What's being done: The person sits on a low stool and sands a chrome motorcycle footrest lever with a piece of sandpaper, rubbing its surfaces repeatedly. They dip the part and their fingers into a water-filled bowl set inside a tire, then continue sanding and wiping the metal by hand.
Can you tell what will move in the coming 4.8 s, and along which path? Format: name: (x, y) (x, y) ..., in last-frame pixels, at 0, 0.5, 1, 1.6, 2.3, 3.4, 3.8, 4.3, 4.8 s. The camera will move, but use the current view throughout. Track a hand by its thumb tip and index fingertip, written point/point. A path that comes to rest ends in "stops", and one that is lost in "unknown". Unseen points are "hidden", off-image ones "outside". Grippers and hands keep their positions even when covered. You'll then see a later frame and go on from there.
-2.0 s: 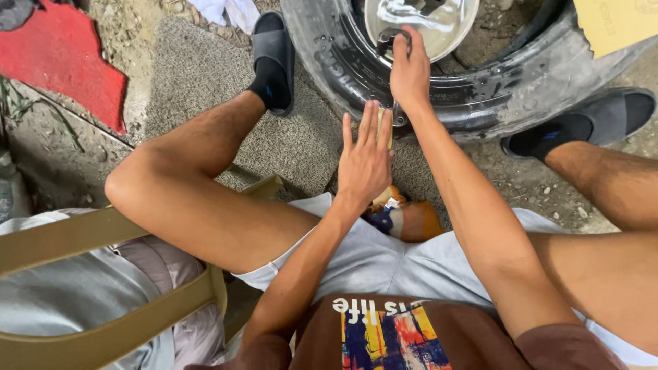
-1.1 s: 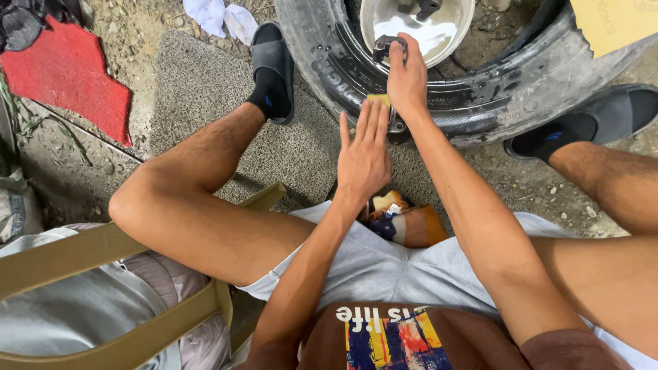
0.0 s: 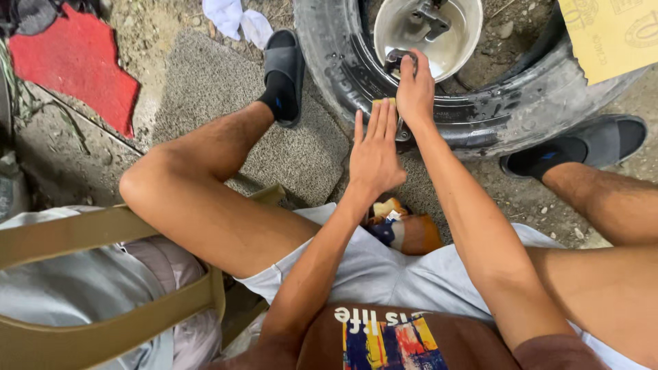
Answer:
small piece of yellow sandpaper: (385, 105) (398, 111) (393, 99) (387, 128) (379, 120) (376, 122) (340, 102) (365, 106) (370, 101)
slim metal footrest lever: (397, 95) (408, 91) (397, 81) (391, 95) (393, 87) (390, 89) stops
left hand: (395, 173)/(387, 110) (406, 180)/(401, 116) (391, 165)/(390, 99) (388, 176)/(383, 114) (382, 106)/(372, 96) (378, 106)/(372, 105) (335, 80)/(335, 79) (382, 111)/(371, 94) (370, 112)/(363, 83)
right hand: (407, 59)/(411, 50) (418, 51)/(422, 43) (405, 42)/(410, 34) (400, 56)/(403, 48) (398, 40)/(409, 34) (393, 45)/(403, 40) (395, 41)/(404, 39) (389, 43)/(401, 39) (389, 45)/(397, 43)

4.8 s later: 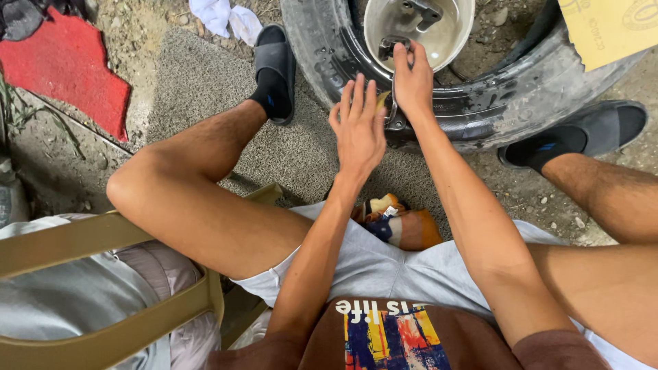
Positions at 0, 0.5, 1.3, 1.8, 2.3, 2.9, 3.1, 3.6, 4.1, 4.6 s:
small piece of yellow sandpaper: (380, 102) (376, 103) (375, 105) (361, 107) (348, 98) (350, 110) (351, 108) (354, 106) (354, 109) (351, 104)
slim metal footrest lever: (394, 88) (393, 87) (386, 88) (372, 83) (362, 85) (363, 89) (365, 85) (364, 82) (361, 85) (357, 88)
left hand: (380, 113)/(372, 83) (379, 123)/(381, 100) (401, 145)/(380, 100) (382, 139)/(364, 100) (365, 133)/(354, 99) (359, 116)/(353, 115) (356, 111)/(360, 113) (359, 111)/(363, 103) (358, 115)/(377, 120) (354, 118)/(369, 114)
right hand: (398, 41)/(405, 38) (397, 40)/(402, 38) (390, 39)/(396, 40) (370, 31)/(377, 30) (356, 36)/(362, 43) (357, 42)/(361, 44) (361, 38)/(364, 40) (359, 37)/(362, 40) (358, 34)/(359, 43) (351, 35)/(352, 41)

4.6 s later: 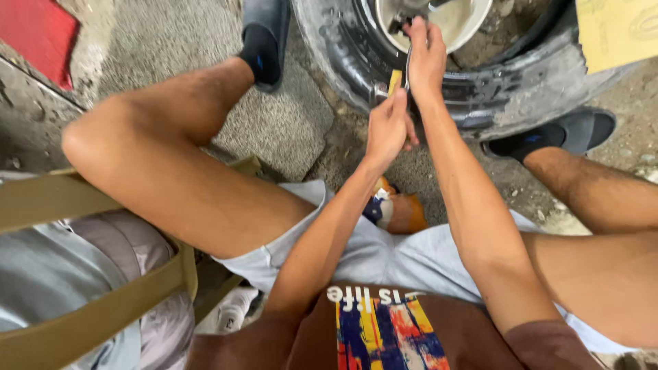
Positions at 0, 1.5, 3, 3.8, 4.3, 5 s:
small piece of yellow sandpaper: (395, 83) (401, 96) (399, 90) (400, 100) (404, 85) (401, 81)
slim metal footrest lever: (407, 66) (417, 71) (416, 69) (420, 65) stops
left hand: (400, 100)/(410, 97) (408, 110)/(413, 110) (397, 129)/(401, 70) (399, 135)/(400, 84) (404, 124)/(407, 69) (400, 124)/(402, 63)
right hand: (418, 4)/(410, 11) (430, 8)/(428, 9) (431, 13)/(427, 15) (433, 11)/(431, 12) (430, 8)/(428, 14) (434, 14)/(430, 18)

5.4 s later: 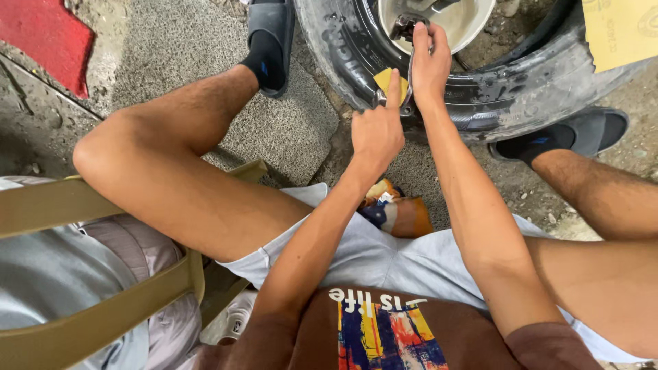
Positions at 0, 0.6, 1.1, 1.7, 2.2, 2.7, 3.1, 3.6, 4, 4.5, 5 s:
small piece of yellow sandpaper: (390, 84) (395, 109) (396, 95) (403, 111) (404, 99) (407, 98) (414, 95) (403, 93) (403, 94) (403, 89) (402, 84)
left hand: (387, 126)/(390, 71) (384, 142)/(397, 91) (386, 133)/(392, 79) (391, 150)/(399, 92) (389, 135)/(395, 82) (400, 140)/(399, 81) (410, 92)/(407, 89) (412, 83)/(399, 78) (413, 87)/(404, 75) (412, 85)/(400, 82) (405, 81)/(395, 85)
right hand: (419, 21)/(419, 24) (425, 21)/(425, 22) (428, 21)/(430, 20) (429, 27)/(432, 28) (430, 23)/(432, 24) (429, 20)/(432, 21) (432, 20)/(433, 22) (434, 12)/(435, 13) (435, 14)/(436, 16) stops

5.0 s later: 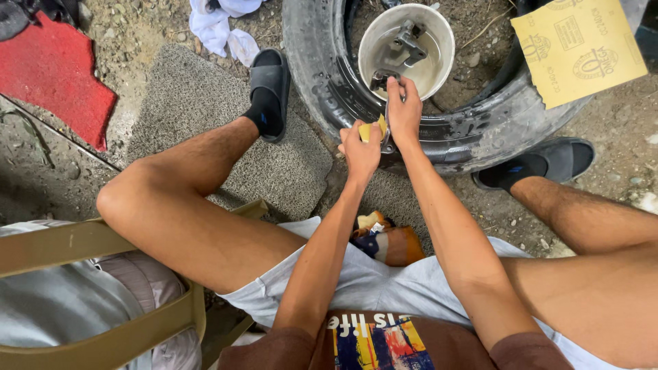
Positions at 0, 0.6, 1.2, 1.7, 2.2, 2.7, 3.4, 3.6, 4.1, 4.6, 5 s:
small piece of yellow sandpaper: (372, 129) (373, 137) (350, 106) (378, 67) (379, 46) (382, 48) (356, 25) (348, 14) (355, 26) (347, 11) hidden
slim metal footrest lever: (387, 113) (388, 114) (387, 118) (382, 105) (381, 91) (382, 92) (380, 80) (380, 76) (385, 63) (369, 39) (385, 32)
left hand: (374, 127)/(367, 130) (379, 134)/(371, 132) (345, 100)/(346, 101) (383, 65)/(366, 62) (384, 36)/(376, 48) (384, 41)/(376, 54) (354, 9)/(365, 26) (352, 9)/(356, 17) (355, 26)/(356, 22) (346, 5)/outside (371, 32)/(376, 34)
right hand: (392, 78)/(395, 79) (393, 76)/(397, 76) (390, 74)/(398, 73) (389, 65)/(390, 64) (388, 49)/(393, 49) (388, 51)/(395, 51) (391, 43)/(383, 47) (382, 42)/(380, 52) (384, 48)/(393, 54) (357, 53)/(383, 40) (397, 41)/(401, 31)

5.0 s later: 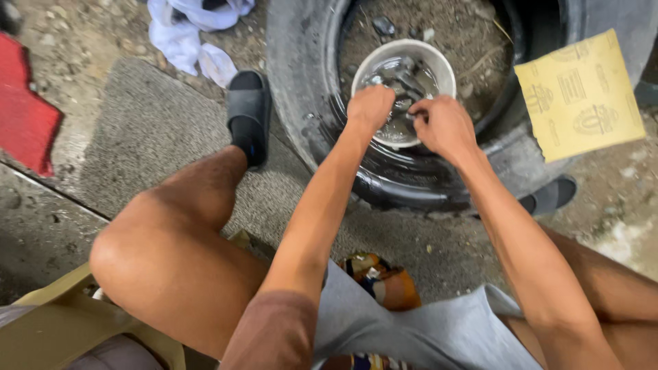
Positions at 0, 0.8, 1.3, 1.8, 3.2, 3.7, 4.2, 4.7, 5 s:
small piece of yellow sandpaper: hidden hidden hidden hidden (362, 116) (383, 157) (375, 174) (368, 199) (371, 203)
slim metal footrest lever: (401, 109) (417, 117) (415, 125) (408, 113) (397, 127) stops
large dark metal footrest bracket: (408, 78) (408, 78) (408, 78) (408, 78) (426, 95) (446, 130) (405, 176) (397, 194) (393, 190)
left hand: (381, 100)/(386, 99) (426, 125)/(414, 121) (424, 138)/(414, 129) (424, 131)/(411, 132) (359, 111)/(366, 106) (379, 148)/(391, 144) (377, 174)/(383, 174) (379, 209)/(377, 199) (375, 208)/(374, 196)
right hand: (414, 122)/(418, 109) (425, 130)/(431, 112) (428, 140)/(431, 113) (424, 134)/(432, 118) (454, 114)/(450, 86) (509, 197)/(495, 158) (445, 286)/(431, 267) (462, 285)/(446, 255) (425, 260)/(446, 240)

